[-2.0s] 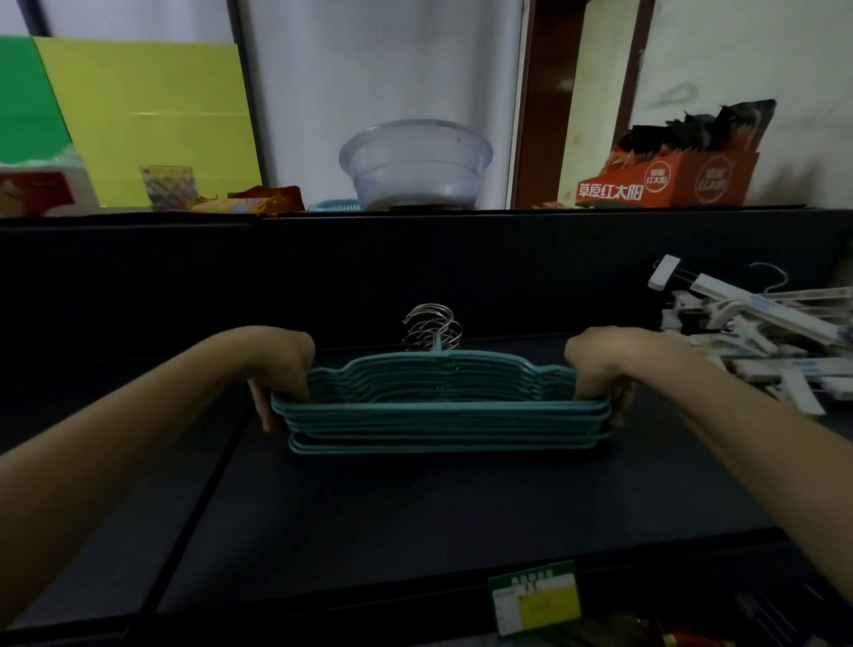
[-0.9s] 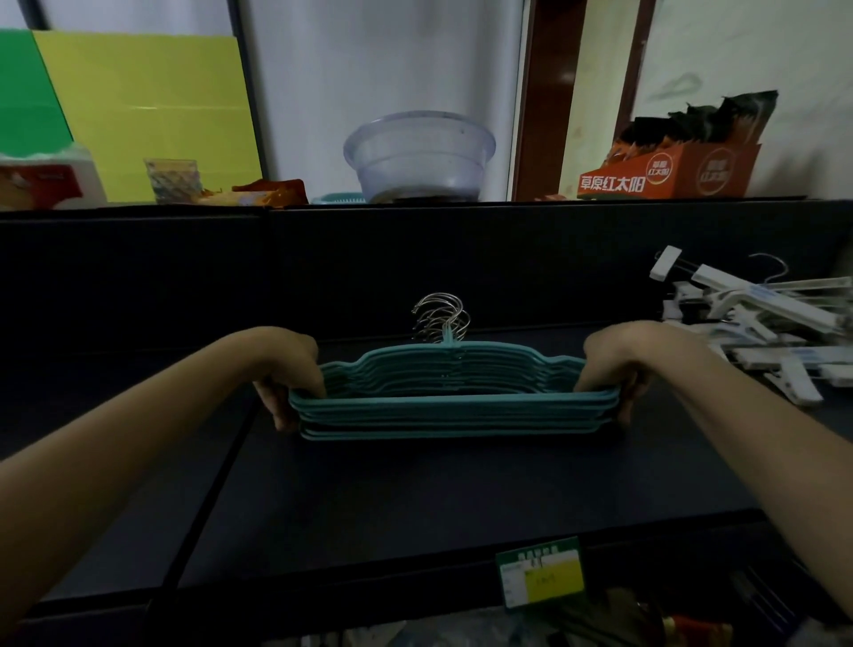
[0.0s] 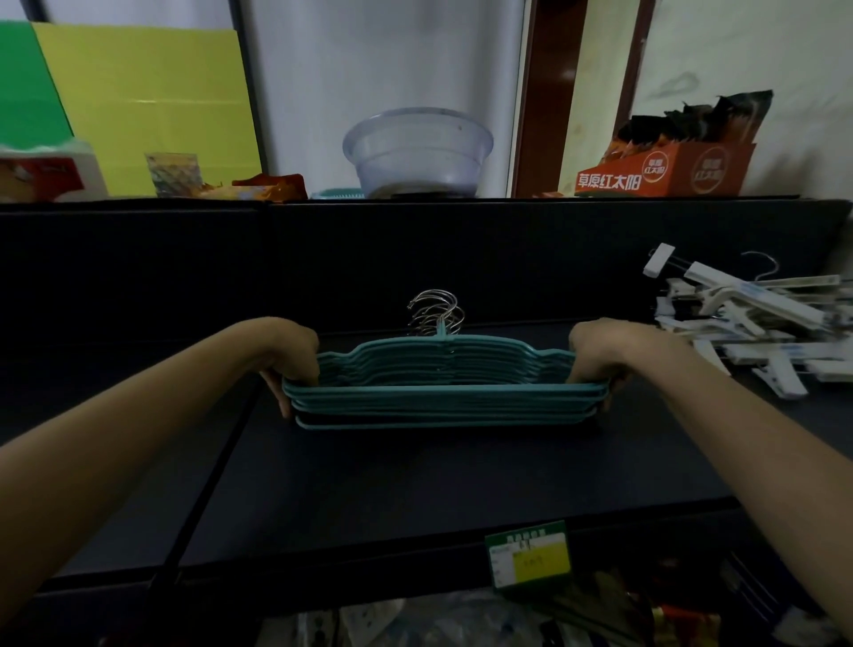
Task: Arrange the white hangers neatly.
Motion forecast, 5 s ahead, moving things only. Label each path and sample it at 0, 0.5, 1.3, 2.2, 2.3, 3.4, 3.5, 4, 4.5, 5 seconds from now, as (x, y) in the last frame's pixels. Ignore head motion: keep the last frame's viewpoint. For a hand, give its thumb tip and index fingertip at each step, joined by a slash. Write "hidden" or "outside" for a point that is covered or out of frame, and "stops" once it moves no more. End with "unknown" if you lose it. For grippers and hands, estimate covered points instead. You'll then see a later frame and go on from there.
stack of teal hangers: (445, 380) (444, 380) (448, 382) (449, 385) (449, 385) (452, 384) (452, 385) (419, 394) (403, 398) (390, 406)
left hand: (307, 395)/(305, 389) (315, 374)/(310, 373) (339, 390)/(335, 387) (326, 385)/(316, 378) (341, 395)/(327, 391) (286, 343)/(342, 355) (295, 347)/(346, 358) (261, 364)/(310, 367) (255, 368)/(299, 374) (518, 287)/(519, 304)
right hand: (566, 393)/(580, 381) (567, 369)/(572, 370) (547, 383)/(557, 382) (554, 385)/(569, 378) (539, 387)/(554, 387) (605, 329)/(544, 353) (598, 332)/(546, 357) (563, 340)/(527, 358) (541, 341)/(513, 366) (667, 338)/(650, 339)

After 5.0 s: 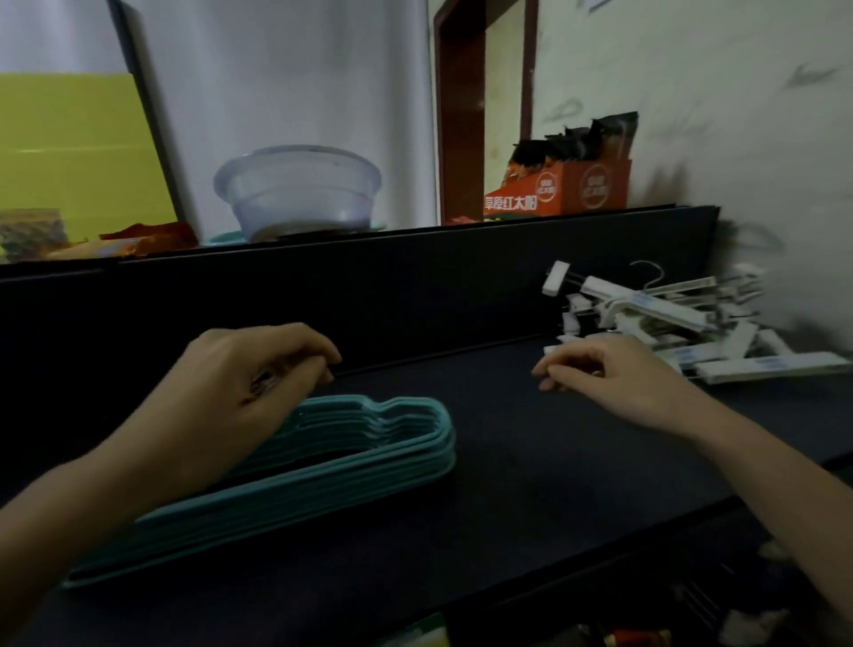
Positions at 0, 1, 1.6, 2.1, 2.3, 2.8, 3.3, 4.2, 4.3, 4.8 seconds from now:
white clip hanger: (644, 303) (641, 289) (842, 248) outside outside (590, 348) (548, 364) (664, 335) (698, 319) (777, 297)
white clip hanger: hidden hidden (639, 294) (648, 277) (634, 216) (479, 233) (484, 253) (501, 295) (502, 301) (509, 361)
left hand: (344, 347)/(355, 364) (623, 323)/(611, 316) (643, 288)/(625, 299) (656, 275)/(648, 283) (644, 220)/(634, 224) (480, 241)/(462, 243) (488, 258)/(465, 253) (507, 301)/(489, 295) (508, 306)/(491, 301) (514, 363)/(498, 351)
right hand: (545, 369)/(527, 373) (653, 301)/(649, 286) (842, 273)/(842, 258) outside outside (603, 351)/(592, 337) (557, 364)/(547, 344) (678, 337)/(648, 316) (715, 325)/(680, 303) (831, 300)/(754, 295)

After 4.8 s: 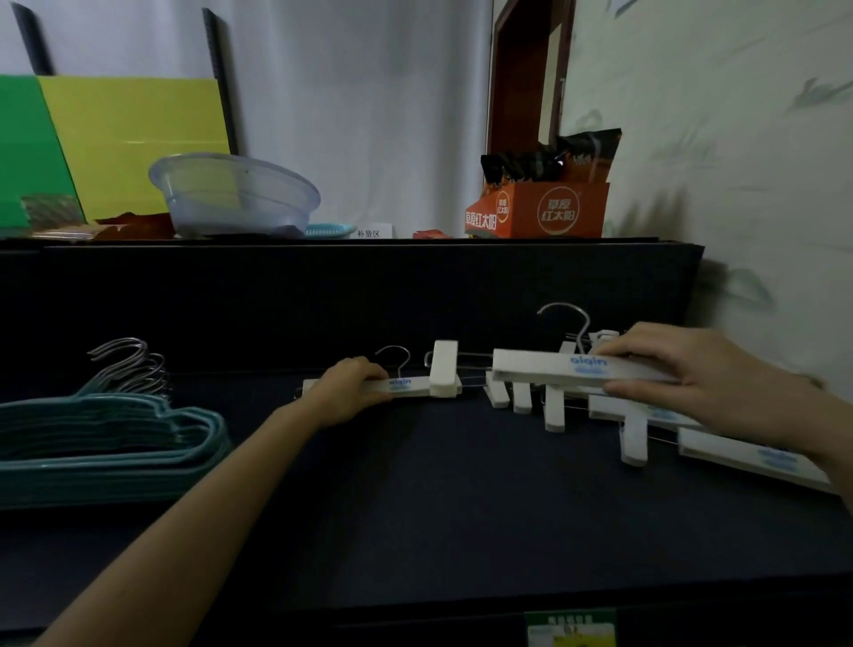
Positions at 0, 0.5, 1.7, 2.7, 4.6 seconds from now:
white clip hanger: (586, 370) (486, 440) (389, 413) stops
white clip hanger: (586, 347) (586, 347) (586, 347) (672, 352) hidden
left hand: (391, 391)/(388, 375) (377, 393)/(379, 369) (409, 358)/(417, 346) (657, 351)/(635, 358) unknown
right hand: (624, 386)/(586, 361) (497, 449)/(482, 422) (467, 412)/(456, 385) (788, 468)/(764, 441) unknown

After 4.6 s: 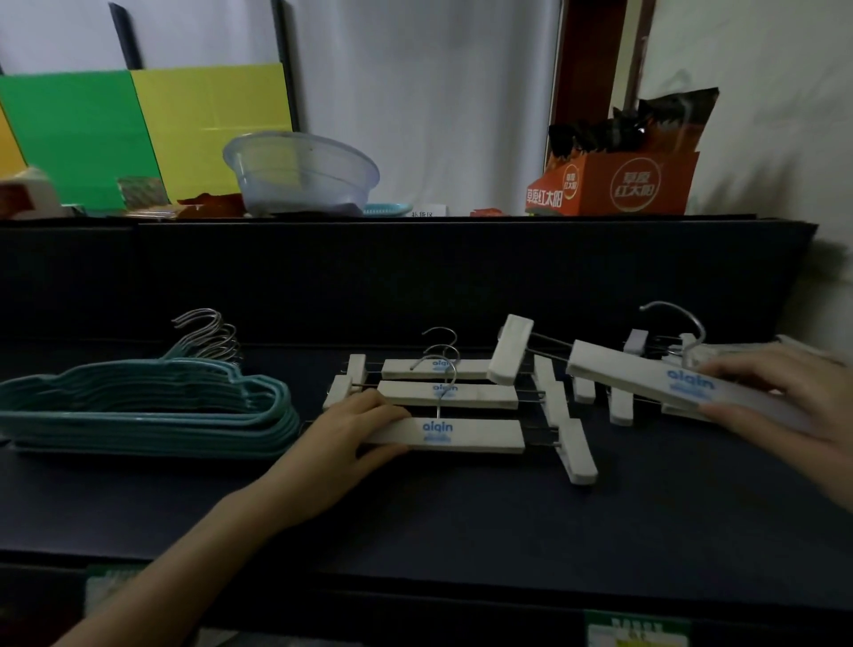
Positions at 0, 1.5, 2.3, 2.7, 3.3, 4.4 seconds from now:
white clip hanger: hidden (752, 354) (752, 354) (752, 354) (752, 354) (598, 256)
white clip hanger: hidden (770, 369) (770, 369) (770, 369) (770, 369) (751, 359)

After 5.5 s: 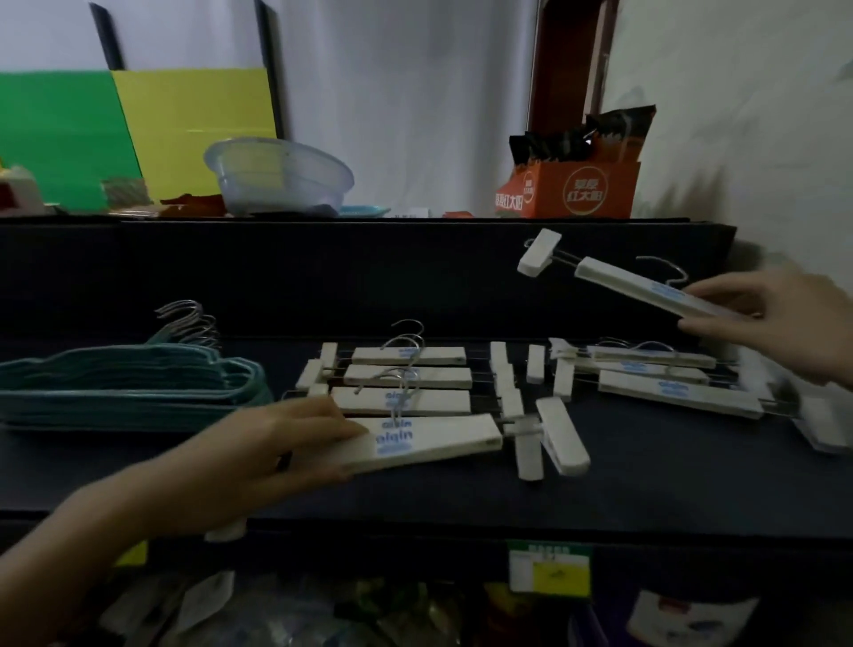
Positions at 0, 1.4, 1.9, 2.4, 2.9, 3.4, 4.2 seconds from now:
white clip hanger: (393, 443) (387, 466) (393, 460) (415, 465) stops
white clip hanger: (666, 293) (601, 354) (591, 355) (684, 325) (771, 289) (770, 287) (626, 348)
white clip hanger: (676, 392) (676, 392) (676, 392) (676, 392) (676, 392) (691, 417) (756, 498)
white clip hanger: (637, 371) (637, 371) (637, 371) (637, 371) (637, 371) (656, 390) (690, 457)
white clip hanger: (649, 356) (649, 356) (649, 356) (649, 356) (649, 356) (684, 375) (713, 425)
left hand: (350, 470)/(382, 435) (348, 477)/(362, 436) (353, 481)/(367, 442) (400, 420)/(389, 407) (662, 374)/(629, 341) (688, 416)/(657, 358) (748, 498)/(698, 406)
right hand: (674, 326)/(667, 296) (619, 392)/(617, 352) (609, 391)/(607, 352) (698, 356)/(699, 324) (770, 318)/(762, 291) (761, 310)/(754, 286) (634, 360)/(617, 341)

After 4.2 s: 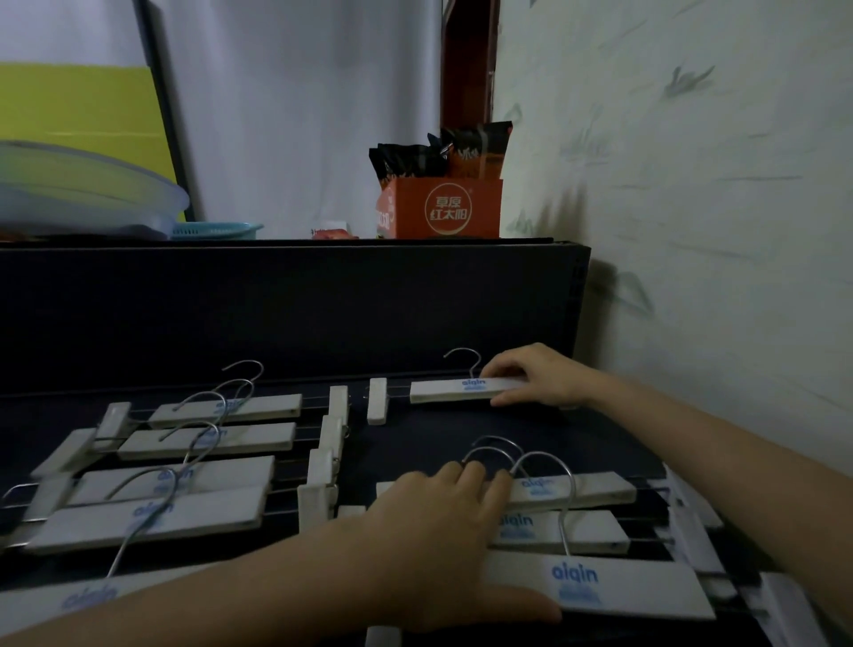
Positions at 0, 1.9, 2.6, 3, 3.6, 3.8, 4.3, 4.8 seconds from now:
white clip hanger: (576, 584) (679, 422) (562, 340) (566, 343) (547, 366) (541, 386) (512, 462) (496, 487)
white clip hanger: (517, 530) (515, 517) (515, 517) (515, 517) (526, 529) (539, 549) outside (579, 646)
white clip hanger: (537, 490) (489, 413) (480, 426) stops
left hand: (554, 598)/(528, 463) (467, 422)/(462, 407) (453, 442)/(454, 423) (453, 440)/(458, 422) (518, 547)/(520, 499) (537, 571)/(542, 516) outside/(591, 599) outside/(592, 600)
right hand: (489, 398)/(476, 376) (717, 462)/(673, 406) (597, 360)/(574, 332) (601, 363)/(575, 332) (578, 379)/(553, 356) (561, 402)/(548, 376) (540, 471)/(513, 433) (530, 477)/(510, 433)

